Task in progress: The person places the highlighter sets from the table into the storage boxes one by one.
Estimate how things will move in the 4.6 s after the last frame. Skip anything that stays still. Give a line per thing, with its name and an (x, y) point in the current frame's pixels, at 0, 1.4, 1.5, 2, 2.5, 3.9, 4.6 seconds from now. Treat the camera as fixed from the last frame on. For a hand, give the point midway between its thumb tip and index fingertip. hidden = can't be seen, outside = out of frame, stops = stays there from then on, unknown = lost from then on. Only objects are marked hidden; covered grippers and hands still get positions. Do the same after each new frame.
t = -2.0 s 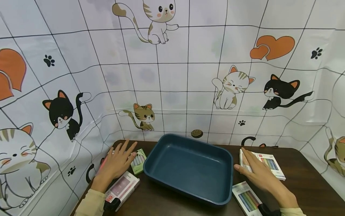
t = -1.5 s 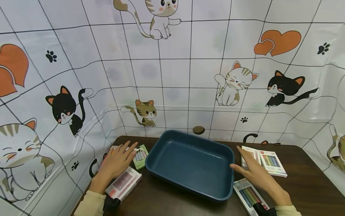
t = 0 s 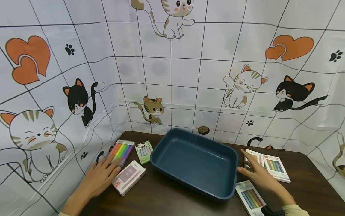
pink and white highlighter box: (129, 178) (129, 178) (129, 178) (129, 177) (128, 177) (129, 178) (140, 169)
left hand: (120, 162) (116, 171) (117, 170) (118, 177) (119, 180) (118, 176) (128, 166)

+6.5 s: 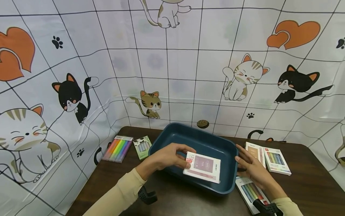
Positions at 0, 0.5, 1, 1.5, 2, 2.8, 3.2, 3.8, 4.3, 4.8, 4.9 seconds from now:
pink and white highlighter box: (202, 167) (207, 170) (206, 175) stops
left hand: (190, 160) (196, 161) (201, 160) (193, 155) (173, 143) (148, 138) (143, 141) (137, 141) (125, 145) (120, 148) (119, 148)

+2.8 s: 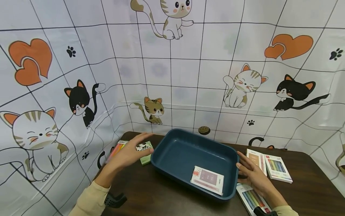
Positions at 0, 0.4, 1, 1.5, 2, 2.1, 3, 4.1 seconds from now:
left hand: (151, 142) (146, 144) (140, 145) (129, 148) (123, 151) (123, 151) (119, 153) (120, 155)

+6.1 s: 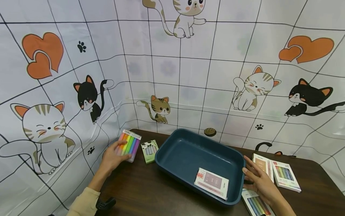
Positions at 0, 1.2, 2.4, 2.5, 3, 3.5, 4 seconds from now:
clear pack of rainbow highlighters: (128, 146) (143, 139) (161, 143) (161, 143) (167, 143) (170, 146) (175, 147)
left hand: (127, 147) (141, 142) (159, 145) (159, 145) (163, 146) (167, 149) (172, 150)

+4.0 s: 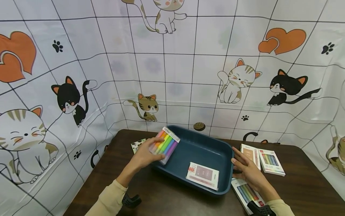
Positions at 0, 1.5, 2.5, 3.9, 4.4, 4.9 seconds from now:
clear pack of rainbow highlighters: (164, 145) (173, 152) stops
left hand: (162, 147) (163, 142) (160, 141) (143, 138) (139, 139) (140, 142)

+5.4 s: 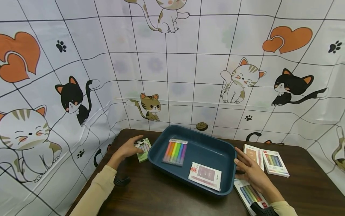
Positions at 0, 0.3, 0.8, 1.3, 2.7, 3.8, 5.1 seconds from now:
small green highlighter box: (143, 150) (144, 150) (144, 150) (144, 149) (140, 152) (137, 150) (148, 141)
left hand: (142, 143) (142, 143) (143, 144) (144, 144) (140, 147) (136, 144) (144, 135)

